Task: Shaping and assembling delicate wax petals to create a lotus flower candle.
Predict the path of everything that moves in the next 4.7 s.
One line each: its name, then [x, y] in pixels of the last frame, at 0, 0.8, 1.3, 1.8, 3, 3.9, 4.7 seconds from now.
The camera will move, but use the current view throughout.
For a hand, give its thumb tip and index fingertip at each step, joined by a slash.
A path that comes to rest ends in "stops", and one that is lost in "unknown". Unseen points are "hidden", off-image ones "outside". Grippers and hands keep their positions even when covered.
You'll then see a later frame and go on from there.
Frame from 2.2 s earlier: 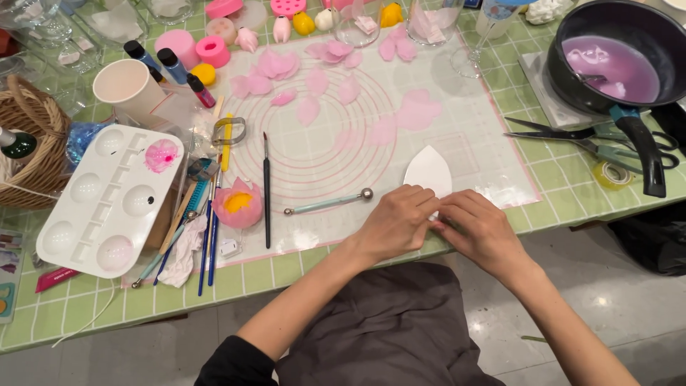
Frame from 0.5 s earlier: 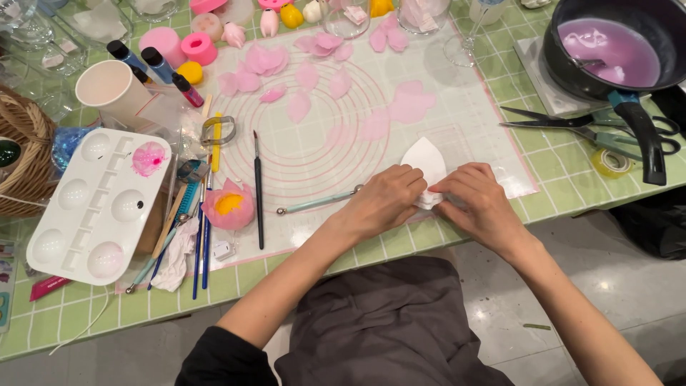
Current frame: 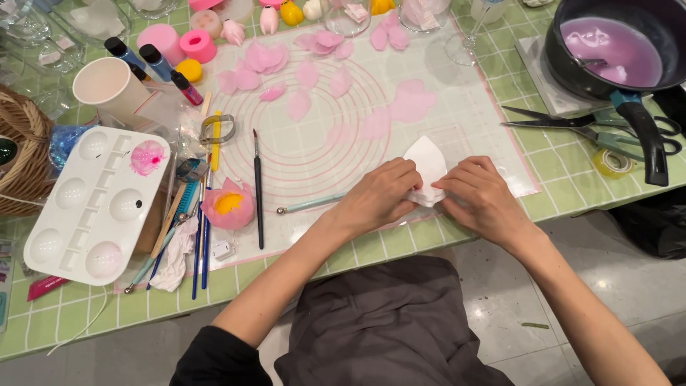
left hand: [412, 205]/[414, 190] [409, 198]/[414, 182] [400, 190]/[408, 186] [410, 198]/[414, 177] [416, 192]/[423, 173] [411, 183]/[421, 170] [403, 186]/[405, 180]
right hand: [444, 201]/[435, 186] [444, 201]/[434, 182] [436, 209]/[433, 176] [444, 193]/[434, 177] [444, 190]/[431, 175] [446, 188]/[432, 165] [443, 195]/[437, 174]

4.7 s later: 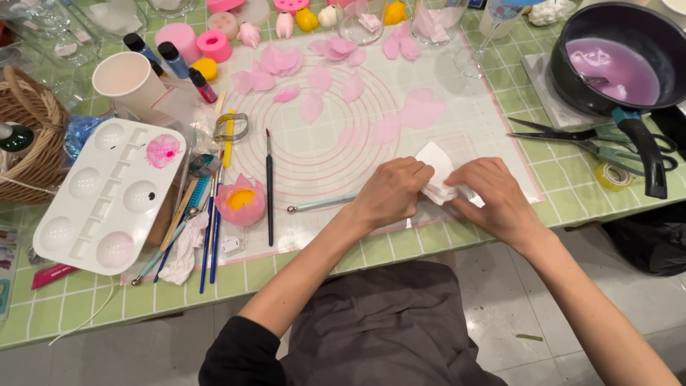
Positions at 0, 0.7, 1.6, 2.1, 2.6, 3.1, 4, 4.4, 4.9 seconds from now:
white leaf-shaped mold, top half: [436, 173] [435, 171] [428, 154] [527, 150] [523, 171] stops
white leaf-shaped mold, bottom half: hidden hidden [438, 182] [441, 202] [443, 179] [440, 180] [445, 161] stops
pink wax petal: hidden hidden [442, 188] [446, 188] [451, 188] [450, 190] [437, 152] [448, 188] [438, 189]
teal metal ball tool: [329, 200] [329, 200] [329, 200] [329, 200] [329, 200] [329, 200] [329, 200] [341, 204] [376, 196]
left hand: [413, 190]/[416, 184] [431, 199]/[429, 189] [435, 163]/[426, 167] [515, 158]/[515, 147] [441, 212]/[449, 185] [439, 208]/[448, 190] [437, 154]/[438, 147] [387, 196]/[387, 185] [387, 200]/[377, 194]
right hand: [452, 200]/[448, 179] [466, 208]/[472, 194] [444, 225]/[434, 201] [447, 224]/[444, 222] [447, 217]/[444, 218] [445, 222]/[437, 215] [539, 160]/[459, 156] [508, 151]/[423, 135] [491, 146]/[408, 139]

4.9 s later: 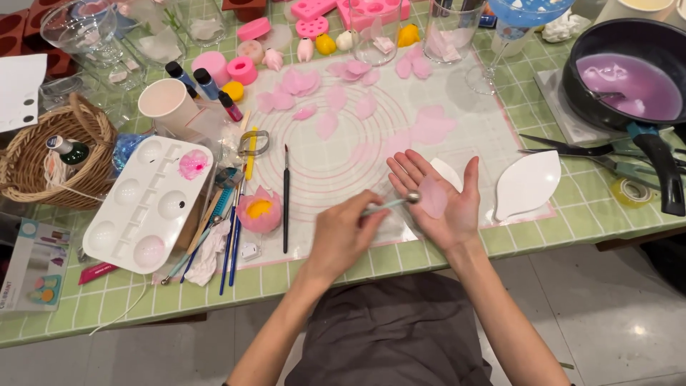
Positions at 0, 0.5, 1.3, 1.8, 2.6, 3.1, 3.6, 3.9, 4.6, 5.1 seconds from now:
teal metal ball tool: [382, 207] [403, 199] [397, 207] [393, 189] [387, 190] [394, 198] [391, 195] [391, 194] [402, 197] [402, 191]
left hand: [382, 208]/[374, 202] [406, 206]/[398, 204] [401, 213]/[388, 211] [386, 193]/[389, 206] [383, 192]/[380, 205] [398, 202]/[384, 205] [396, 193]/[379, 205] [400, 197]/[382, 200] [409, 201]/[397, 191] [403, 192]/[398, 194]
right hand: [482, 156]/[406, 151] [477, 157]/[411, 158] [469, 161]/[417, 163] [469, 155]/[419, 165] [466, 152]/[424, 163] [465, 154]/[421, 162] [466, 156]/[416, 160] [463, 156]/[410, 167] [473, 156]/[408, 162] [481, 155]/[410, 154]

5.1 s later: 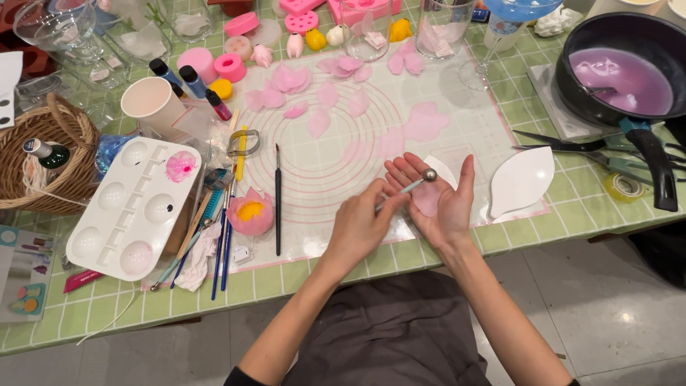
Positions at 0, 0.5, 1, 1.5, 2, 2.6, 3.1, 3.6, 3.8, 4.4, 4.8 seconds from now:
pink wax petal: [428, 197] [427, 191] [428, 193] [424, 195] [416, 203] [407, 198] [395, 208] [395, 208] [394, 208] [389, 206] [388, 206]
teal metal ball tool: [398, 194] [408, 222] [408, 226] [359, 206] [343, 215] stops
left hand: [398, 194]/[393, 196] [406, 228]/[404, 226] [407, 229]/[402, 228] [361, 208]/[354, 206] [394, 191]/[392, 174] [394, 182]/[396, 181] [380, 195]/[390, 182] [382, 190]/[387, 186] [377, 190]/[385, 181] [373, 190]/[378, 184] [372, 188]/[375, 185]
right hand: [476, 157]/[405, 155] [482, 156]/[408, 149] [484, 158]/[410, 148] [480, 156]/[409, 145] [458, 160]/[395, 152] [451, 162]/[393, 158] [397, 198]/[378, 202] stops

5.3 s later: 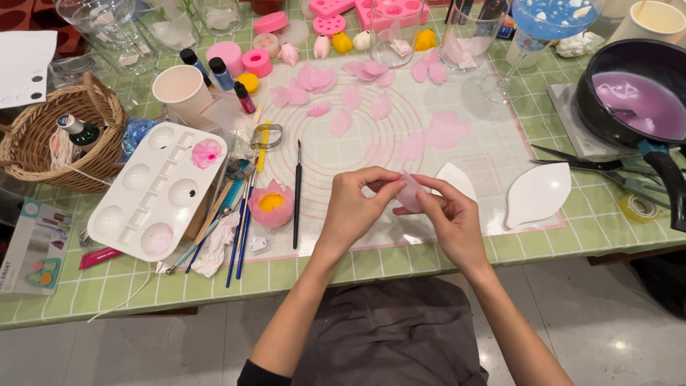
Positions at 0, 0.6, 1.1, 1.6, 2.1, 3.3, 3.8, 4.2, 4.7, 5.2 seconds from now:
pink wax petal: [409, 193] [408, 197] [407, 194] [394, 101] hidden [402, 99] stops
pale pink wax petal: [378, 153] [378, 153] [378, 153] [378, 153] [378, 153] [377, 156] [372, 153] [446, 181] [454, 205] [450, 210]
left hand: [403, 185]/[403, 179] [400, 192]/[402, 177] [398, 191]/[400, 179] [387, 94]/[386, 86] [396, 106]/[405, 100] [363, 153]/[380, 148] [373, 149]/[372, 143] [450, 170]/[450, 157] [440, 221]/[461, 213] [443, 238]/[453, 226]
right hand: [419, 195]/[410, 179] [423, 190]/[417, 185] [417, 191]/[414, 179] [455, 186]/[451, 177] [460, 189]/[453, 184] [459, 190]/[450, 187] [464, 188]/[453, 184] [457, 193]/[458, 176] [468, 209]/[467, 200] [523, 195]/[542, 179]

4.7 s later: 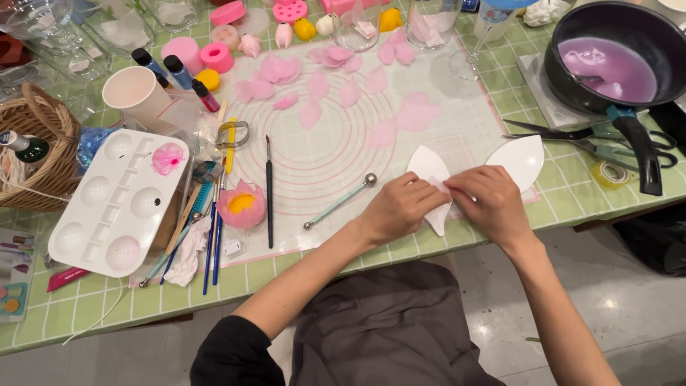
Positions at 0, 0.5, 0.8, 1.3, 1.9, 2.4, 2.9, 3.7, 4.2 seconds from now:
white leaf-shaped mold, top half: [516, 162] [516, 162] [510, 169] [512, 169] [511, 165] [536, 141] [464, 166] [435, 185] [435, 188]
left hand: [425, 206]/[445, 196] [429, 223]/[438, 211] [416, 228]/[430, 220] [429, 219]/[426, 207] [434, 221]/[427, 213] [476, 156]/[473, 133] [450, 135]/[443, 135] [425, 168]/[417, 153] [424, 172]/[417, 160]
right hand: [452, 191]/[451, 183] [507, 173]/[525, 154] [477, 191]/[521, 151] [470, 208]/[515, 150] [495, 193]/[517, 148] [601, 148]/[541, 135] [484, 201]/[479, 161] [457, 183]/[455, 174] [456, 183]/[455, 177]

